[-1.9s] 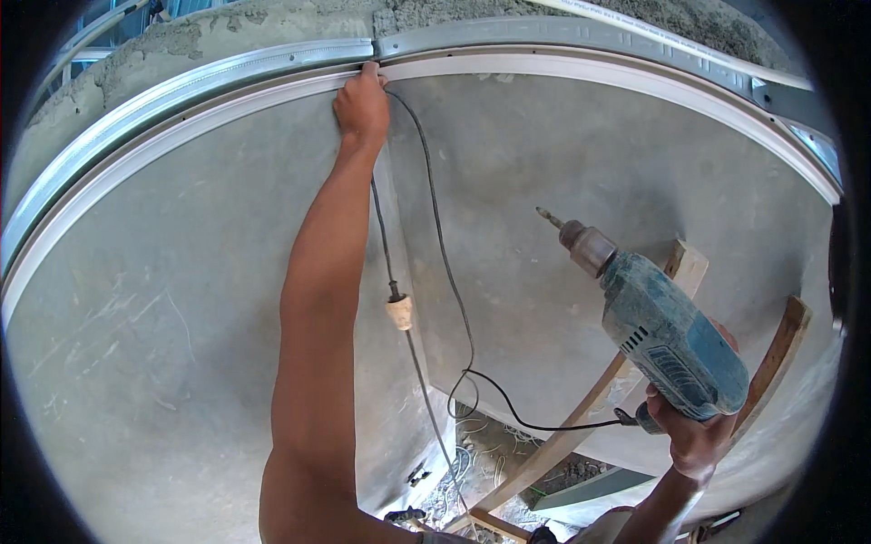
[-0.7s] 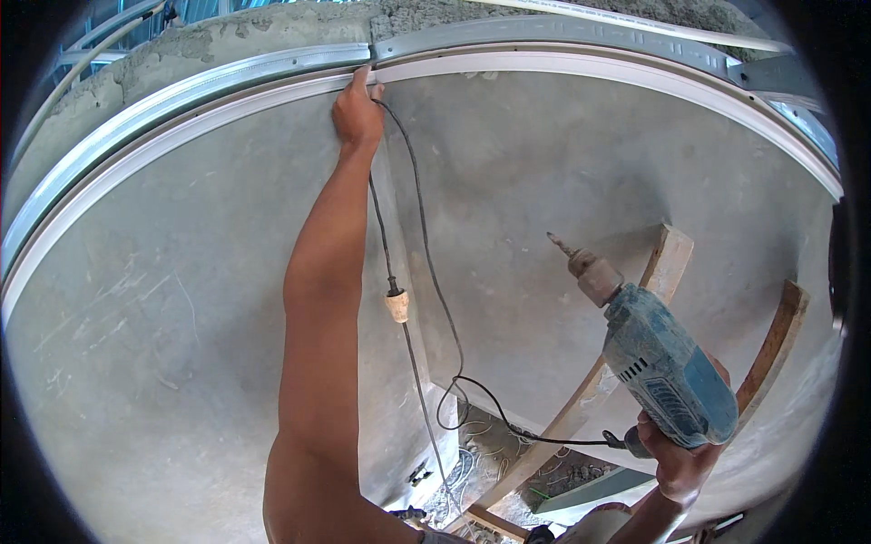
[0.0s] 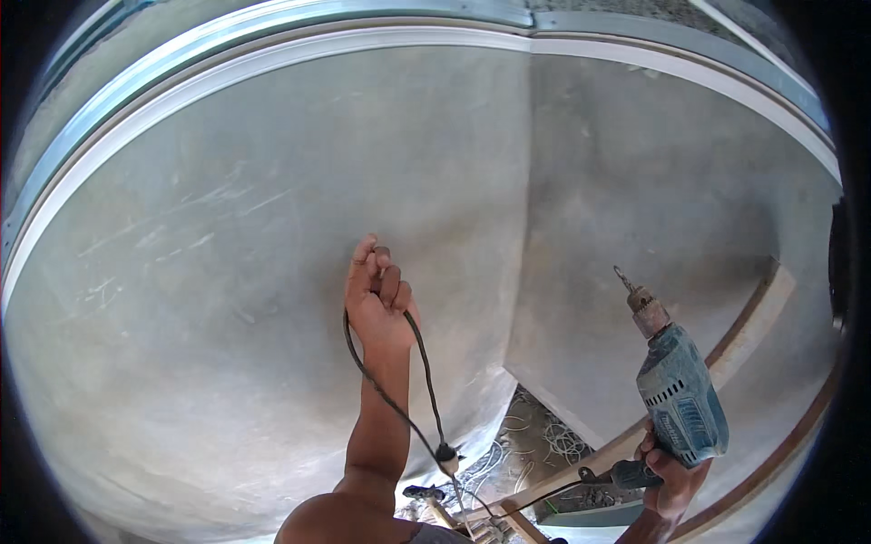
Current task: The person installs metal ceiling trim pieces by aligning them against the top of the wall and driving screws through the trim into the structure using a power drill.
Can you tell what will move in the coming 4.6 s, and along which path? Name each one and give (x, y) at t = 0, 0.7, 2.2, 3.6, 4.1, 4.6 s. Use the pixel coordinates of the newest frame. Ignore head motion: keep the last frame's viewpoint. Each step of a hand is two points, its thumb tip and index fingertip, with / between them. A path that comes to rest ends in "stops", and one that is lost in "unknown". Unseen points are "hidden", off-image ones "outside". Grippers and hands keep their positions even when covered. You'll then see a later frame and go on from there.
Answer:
teal Makita power drill: (678, 392) (576, 366) (514, 363) (594, 244) (564, 22) outside
black power cord with beige socket: (446, 456) (329, 417) (386, 513) (243, 400) (237, 353) (230, 349)
small black screw: hidden hidden (307, 239) (449, 43) outside outside
left hand: (358, 249)/(368, 231) (279, 256)/(281, 250) (284, 237)/(299, 224) (181, 41)/(168, 45) (204, 14)/(185, 7) (205, 10)/(186, 0)
right hand: (655, 452)/(672, 406) (552, 433)/(573, 377) (509, 436)/(545, 338) (584, 346)/(570, 288) (587, 129)/(598, 68) outside

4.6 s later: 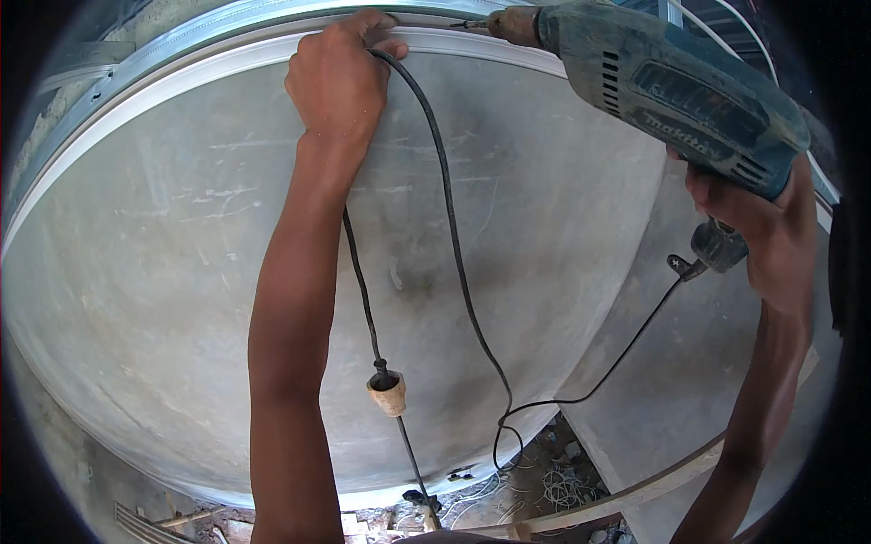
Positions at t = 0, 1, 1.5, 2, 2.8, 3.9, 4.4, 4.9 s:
teal Makita power drill: (674, 92) (633, 31) (622, 12) (611, 8) (622, 15) (625, 15) (617, 14) (598, 10)
small black screw: (457, 26) (438, 26) (439, 26) (436, 33) (439, 29) (450, 23) hidden hidden
left hand: (404, 41)/(379, 16) (421, 39)/(395, 21) (422, 43)/(397, 23) (419, 43)/(399, 24) (404, 49)/(395, 43) (421, 47)/(410, 29) (419, 40)/(405, 21) (417, 8)/(389, 28)
right hand: (711, 193)/(697, 132) (704, 115)/(700, 36) (712, 83)/outside (714, 58)/outside (694, 30)/outside (691, 19)/outside (684, 14)/outside (671, 14)/outside

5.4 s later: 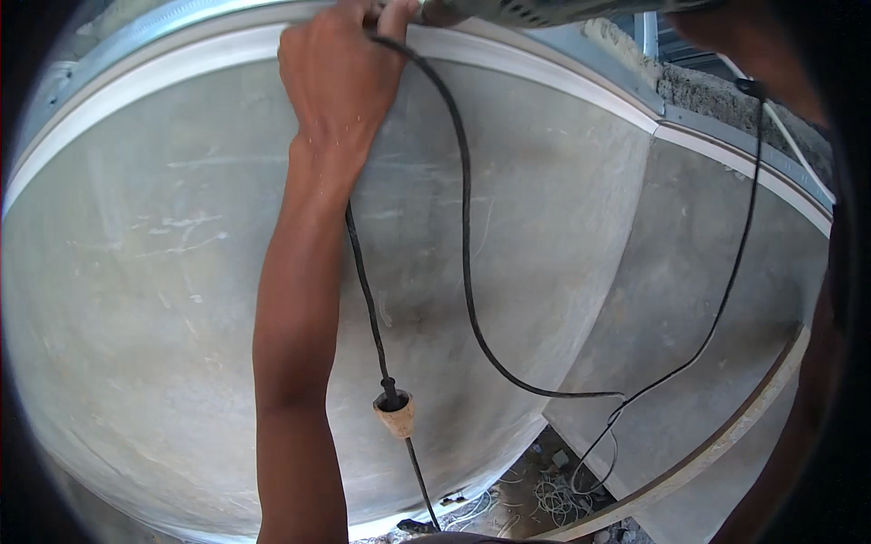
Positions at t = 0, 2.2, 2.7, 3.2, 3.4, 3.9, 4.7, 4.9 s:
teal Makita power drill: (558, 11) (718, 318) (721, 295) (722, 278) (740, 250) (654, 10) outside outside
black power cord with beige socket: (393, 407) (386, 434) (371, 424) (358, 415) (354, 418) (350, 430) (345, 438) (353, 431)
left hand: (405, 11)/(372, 11) (419, 19)/(361, 29) unknown
right hand: (673, 11)/outside (704, 425)/(692, 330) unknown

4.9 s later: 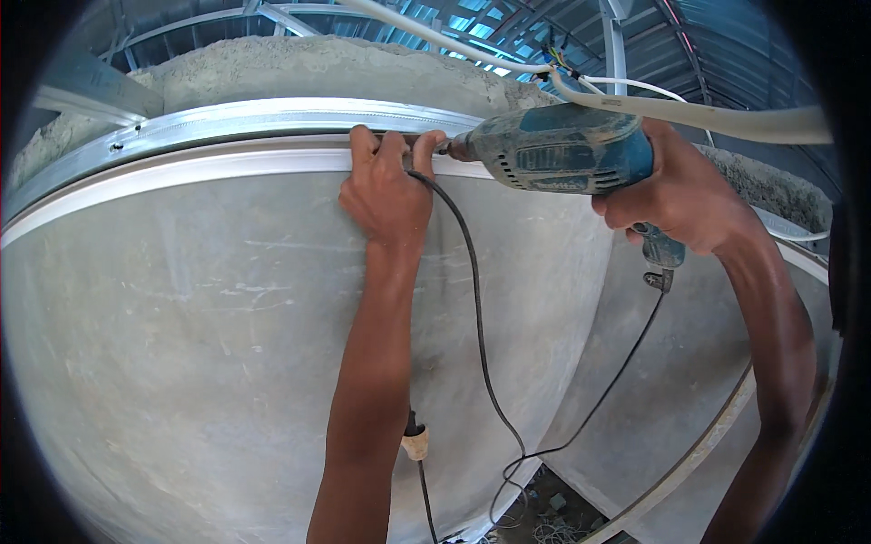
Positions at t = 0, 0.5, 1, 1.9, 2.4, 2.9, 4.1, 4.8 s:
teal Makita power drill: (558, 150) (549, 134) (543, 134) (553, 130) (558, 130) (564, 131) (550, 126) (538, 130)
left hand: (438, 133)/(403, 152) (436, 131)/(403, 153) (436, 133)/(401, 154) (440, 137)/(402, 154) (443, 137)/(403, 153) (443, 137)/(404, 151) (437, 138)/(401, 155) (418, 143)/(394, 153)
right hand: (613, 215)/(590, 154) (620, 192)/(595, 124) (617, 190)/(589, 105) (622, 182)/(599, 120) (628, 174)/(612, 109) (636, 175)/(625, 103) (626, 162)/(600, 83) (604, 134)/(567, 90)

